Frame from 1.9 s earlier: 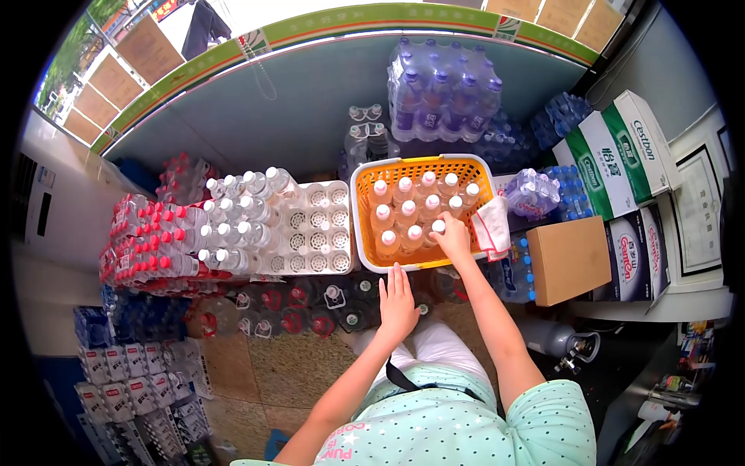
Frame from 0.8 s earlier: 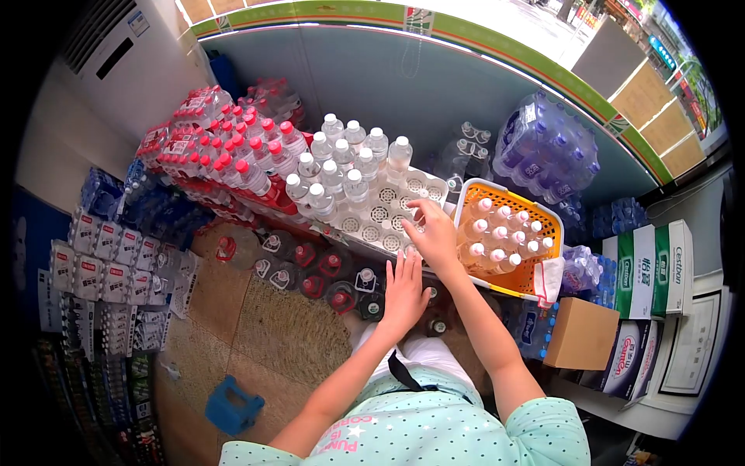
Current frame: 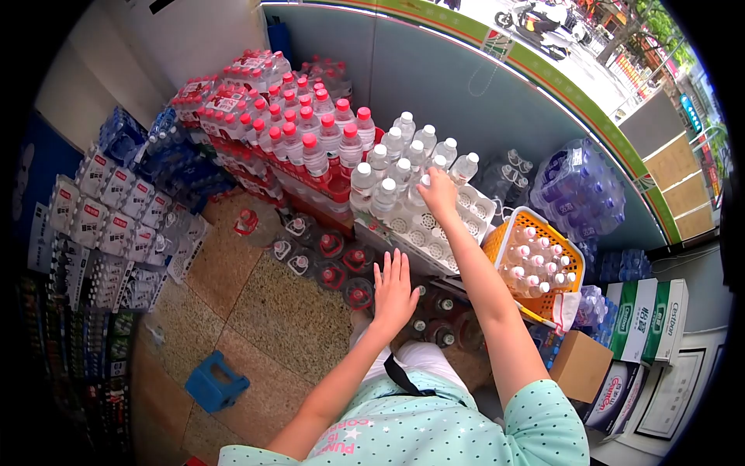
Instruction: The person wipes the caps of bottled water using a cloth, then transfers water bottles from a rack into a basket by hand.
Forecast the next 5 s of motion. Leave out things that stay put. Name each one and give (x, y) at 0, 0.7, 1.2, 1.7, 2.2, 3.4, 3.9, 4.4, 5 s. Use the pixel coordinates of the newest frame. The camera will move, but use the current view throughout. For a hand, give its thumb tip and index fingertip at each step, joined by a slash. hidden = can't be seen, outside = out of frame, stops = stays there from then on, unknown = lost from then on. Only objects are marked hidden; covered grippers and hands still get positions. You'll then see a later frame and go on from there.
clear water bottle with white cap: (419, 193) (460, 201) (564, 267) (584, 303) (562, 307) (544, 299) stops
right hand: (417, 186)/(428, 176) (467, 191)/(479, 184) (581, 259)/(589, 256) (596, 301)/(604, 299) (571, 304)/(576, 303) (550, 297)/(557, 293) (551, 303)/(565, 295) (553, 281)/(567, 271) (476, 238)/(486, 220)

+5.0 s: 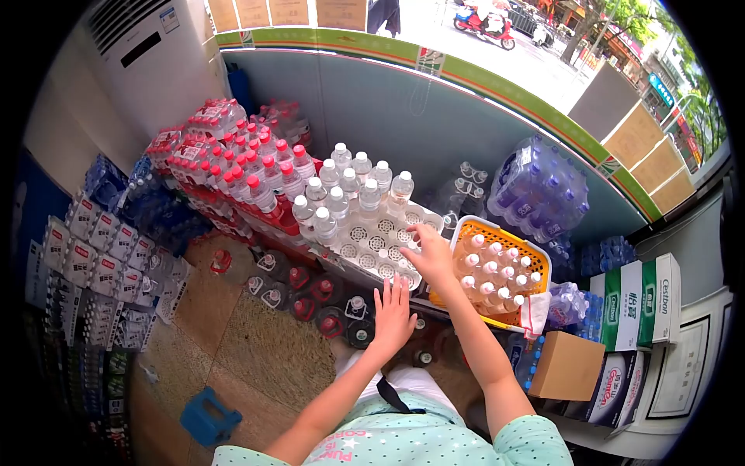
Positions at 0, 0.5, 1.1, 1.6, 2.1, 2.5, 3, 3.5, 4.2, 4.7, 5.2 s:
clear water bottle with white cap: (369, 197) (370, 197) (371, 200) (403, 201) (499, 261) (546, 299) (554, 312) (553, 309) (531, 300) stops
left hand: (414, 316)/(404, 280) (370, 297)/(351, 261) (361, 291)/(341, 257) (389, 295)/(374, 259) (441, 321)/(441, 283) (472, 345)/(482, 311) (469, 353)/(479, 317) stops
right hand: (402, 251)/(410, 232) (367, 196)/(377, 177) (366, 192)/(378, 183) (407, 187)/(419, 182) (511, 251)/(521, 248) (558, 295)/(569, 291) (566, 309)/(574, 306) (564, 305)/(572, 302) (537, 297)/(545, 294) (528, 295)/(534, 294) (528, 295)/(537, 293)

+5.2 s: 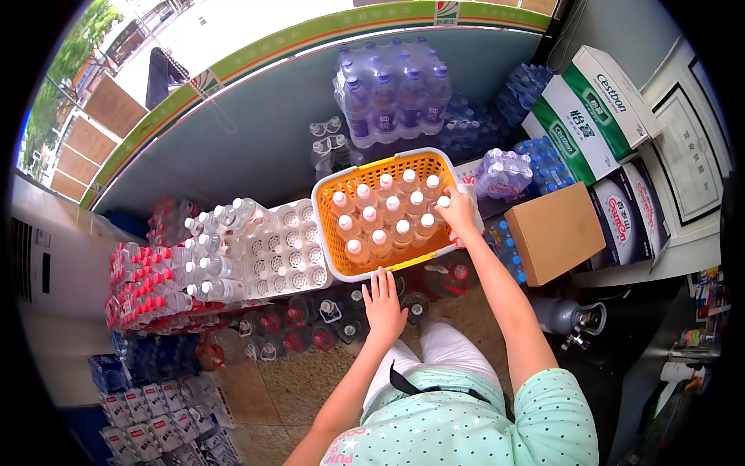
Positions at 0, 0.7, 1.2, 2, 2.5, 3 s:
left hand: (404, 311)/(388, 273) (374, 307)/(346, 276) (332, 319)/(297, 295) unknown
right hand: (436, 206)/(446, 195) (355, 228)/(363, 216) (257, 270)/(257, 256) (241, 211)/(242, 196) (236, 206)/(241, 196) (227, 194)/(235, 181)

